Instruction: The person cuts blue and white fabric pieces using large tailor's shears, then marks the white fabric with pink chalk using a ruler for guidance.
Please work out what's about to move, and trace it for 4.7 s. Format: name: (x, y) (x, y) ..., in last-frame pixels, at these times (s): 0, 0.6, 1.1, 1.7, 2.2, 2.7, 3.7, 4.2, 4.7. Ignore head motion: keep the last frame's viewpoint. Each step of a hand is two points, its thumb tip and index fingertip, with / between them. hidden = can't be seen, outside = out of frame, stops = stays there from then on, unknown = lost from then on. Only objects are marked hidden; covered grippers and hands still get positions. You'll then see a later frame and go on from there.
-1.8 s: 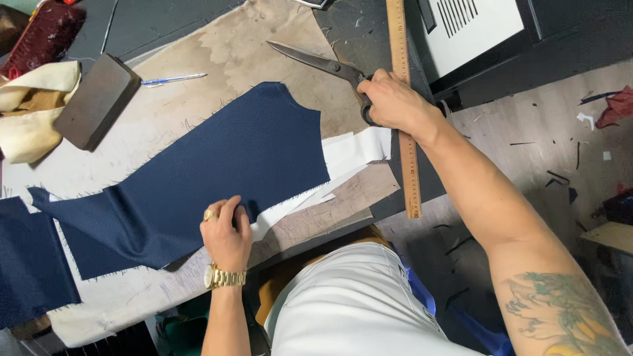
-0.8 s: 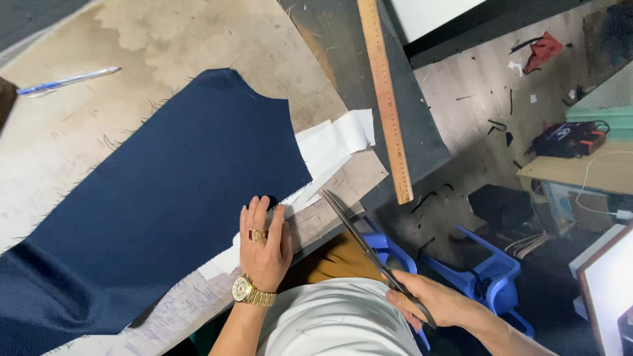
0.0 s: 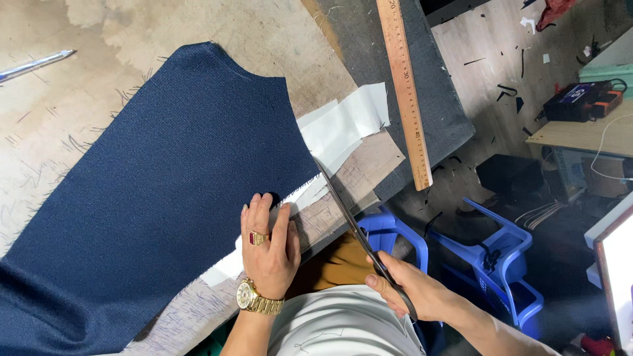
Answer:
large tailor's shears: (361, 237) (354, 233) (345, 227) (337, 216) (330, 210) (391, 126) (406, 128) (399, 122) (394, 122)
left hand: (287, 226)/(287, 206) (287, 223)/(289, 205) (289, 224)/(289, 205) (288, 223)/(289, 206) (287, 224)/(289, 205) (307, 228)/(308, 225) (316, 238)/(324, 243) (312, 251)/(311, 247) (304, 198)/(283, 206)
right hand: (366, 276)/(364, 268) (351, 271)/(355, 265) (338, 266)/(353, 267) (326, 260)/(332, 242) (325, 253)/(323, 238) (394, 183)/(409, 156) (468, 140)/(448, 142) (451, 127)/(440, 123) (441, 128)/(412, 112)

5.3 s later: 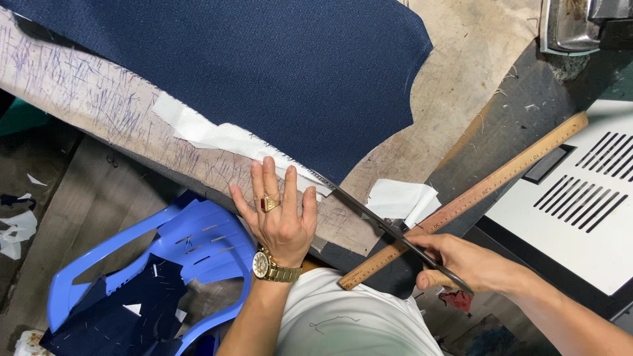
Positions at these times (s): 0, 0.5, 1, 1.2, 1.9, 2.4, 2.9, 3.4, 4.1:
large tailor's shears: (394, 231) (390, 230) (389, 227) (374, 216) (369, 212) (353, 198) (354, 199) (341, 188) (343, 181)
left hand: (311, 185)/(293, 167) (311, 186)/(293, 166) (305, 182)/(281, 165) (307, 184)/(281, 164) (308, 184)/(280, 165) (306, 183)/(275, 164) (304, 184)/(272, 165) (277, 168)/(245, 153) (276, 168)/(245, 153)
right hand: (415, 282)/(390, 262) (408, 281)/(394, 260) (411, 274)/(395, 261) (399, 273)/(396, 253) (388, 267)/(387, 241) (373, 255)/(373, 237) (374, 259)/(381, 241) (363, 244)/(357, 223) (369, 235)/(365, 210)

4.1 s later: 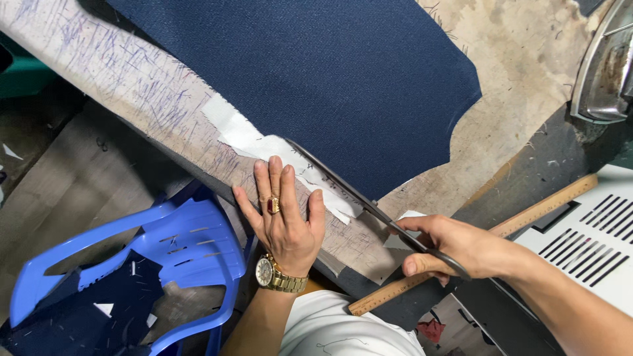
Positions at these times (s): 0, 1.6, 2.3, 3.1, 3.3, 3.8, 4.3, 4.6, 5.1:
large tailor's shears: (374, 210) (383, 266) (258, 248) (128, 214) (129, 199) (126, 187) (140, 190) (137, 185) (133, 180)
left hand: (316, 188)/(289, 170) (291, 209)/(296, 185) (265, 85)/(296, 82) (244, 84)/(267, 108) stops
right hand: (401, 270)/(390, 241) (403, 331)/(394, 292) (239, 300)/(234, 281) (22, 241)/(43, 229) (24, 205)/(27, 222) (31, 204)/(64, 188) (38, 200)/(83, 191) (25, 218)/(83, 188) (14, 195)/(70, 180)

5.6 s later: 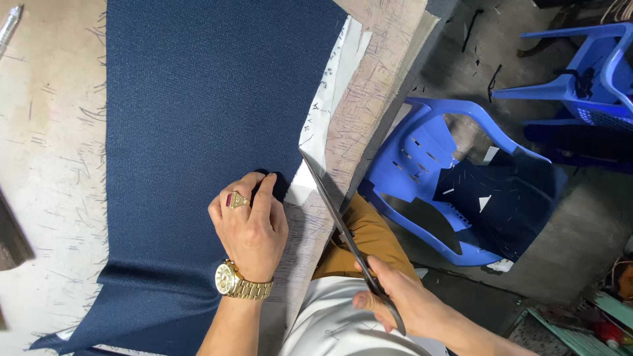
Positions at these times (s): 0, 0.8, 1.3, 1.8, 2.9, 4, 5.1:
large tailor's shears: (351, 242) (318, 248) (314, 249) (454, 242) (367, 58) (334, 83) (327, 93)
narrow white fabric strip: (327, 87) (327, 87) (327, 87) (444, 107) hidden hidden hidden
left hand: (261, 197)/(275, 176) (259, 198)/(274, 178) (263, 200)/(274, 179) (262, 200)/(272, 182) (294, 202)/(286, 206) (295, 198)/(283, 209) (296, 196)/(284, 209)
right hand: (348, 296)/(352, 268) (302, 305)/(311, 290) (315, 307)/(306, 295) (484, 231)/(428, 252) (452, 29)/(441, 32) (400, 51)/(382, 49) (393, 54)/(382, 44)

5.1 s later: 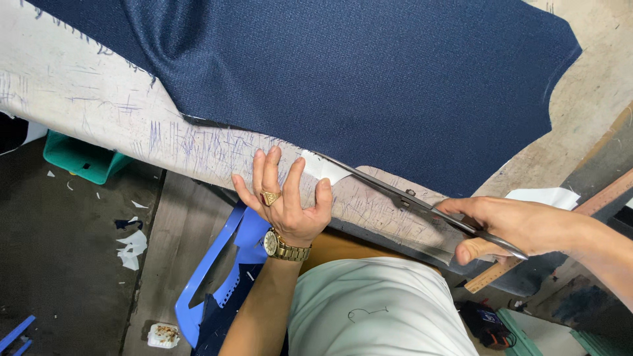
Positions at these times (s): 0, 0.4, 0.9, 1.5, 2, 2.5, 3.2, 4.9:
large tailor's shears: (410, 199) (403, 190) (430, 209) (616, 104) (629, 52) (615, 62) stops
long navy blue fabric panel: (316, 71) (316, 71) (316, 71) (316, 71) (316, 71) (316, 71) (297, 23) outside
left hand: (323, 178)/(302, 162) (321, 176)/(301, 161) (304, 199)/(307, 200) (350, 187)/(325, 176) (207, 219)/(179, 201) (324, 180)/(333, 171) (446, 162)/(459, 154) outside
right hand: (449, 255)/(449, 242) (441, 246)/(432, 233) (475, 272)/(445, 241) (580, 160)/(603, 178) (613, 133)/(625, 111) (551, 103)/(588, 76) (538, 101)/(562, 67) unknown

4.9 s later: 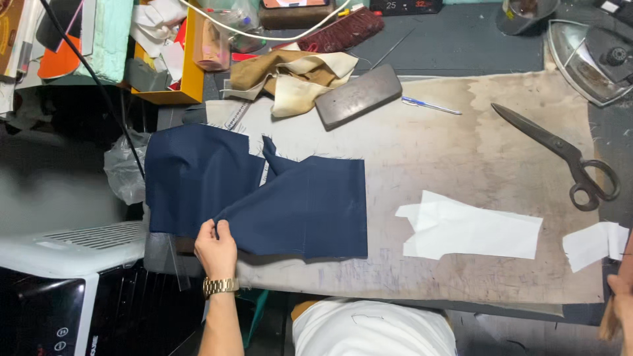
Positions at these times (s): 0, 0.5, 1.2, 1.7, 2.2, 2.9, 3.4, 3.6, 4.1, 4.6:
wooden ruler: hidden hidden (629, 225) outside outside (626, 184) (530, 230) (536, 238) stops
pink tailor's chalk: hidden hidden (194, 40) (435, 262) (576, 282) (570, 314) (451, 295) (437, 293) (440, 301) (444, 302)
left hand: (222, 222)/(219, 222) (211, 60)/(210, 52) (185, 37)/(180, 45) (429, 250)/(424, 261) (588, 272)/(575, 247) (512, 184)/(510, 206) (462, 224)/(468, 218) (476, 225)/(488, 220) (474, 232)/(482, 224) (474, 230)/(484, 224)

